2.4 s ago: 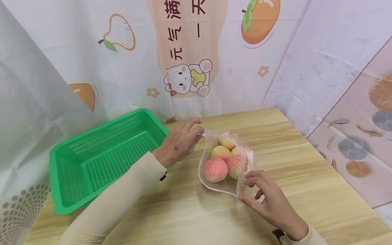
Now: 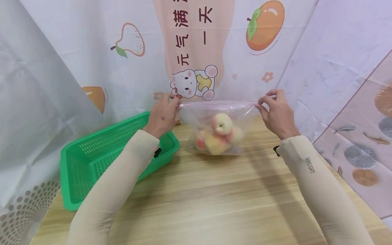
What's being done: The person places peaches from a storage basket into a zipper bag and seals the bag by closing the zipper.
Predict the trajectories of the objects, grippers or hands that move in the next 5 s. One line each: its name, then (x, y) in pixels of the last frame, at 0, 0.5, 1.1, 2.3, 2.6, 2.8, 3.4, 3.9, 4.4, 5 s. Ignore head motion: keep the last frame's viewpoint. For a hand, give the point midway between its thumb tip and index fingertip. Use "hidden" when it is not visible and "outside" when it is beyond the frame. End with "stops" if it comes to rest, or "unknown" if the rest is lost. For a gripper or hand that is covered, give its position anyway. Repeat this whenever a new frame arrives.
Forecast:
clear zipper bag of peaches: (219, 131) (218, 133) (219, 145) (224, 147) (224, 148) (223, 148) (223, 150) stops
left hand: (179, 104) (183, 116) (180, 142) (180, 151) (180, 152) (179, 154) (179, 155) (178, 156) stops
right hand: (259, 105) (257, 114) (261, 144) (196, 151) (190, 151) (186, 152) (187, 154) (189, 154) (192, 155) (194, 154)

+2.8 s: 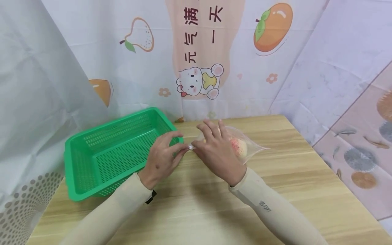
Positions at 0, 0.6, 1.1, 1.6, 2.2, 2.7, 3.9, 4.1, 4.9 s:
right hand: (193, 148) (193, 150) (196, 151) (199, 151) (201, 151) (203, 151) (209, 151) stops

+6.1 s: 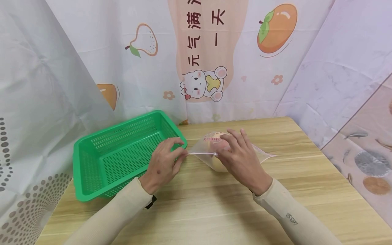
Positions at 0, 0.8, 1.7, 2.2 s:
right hand: (217, 154) (220, 155) (225, 156) (228, 157)

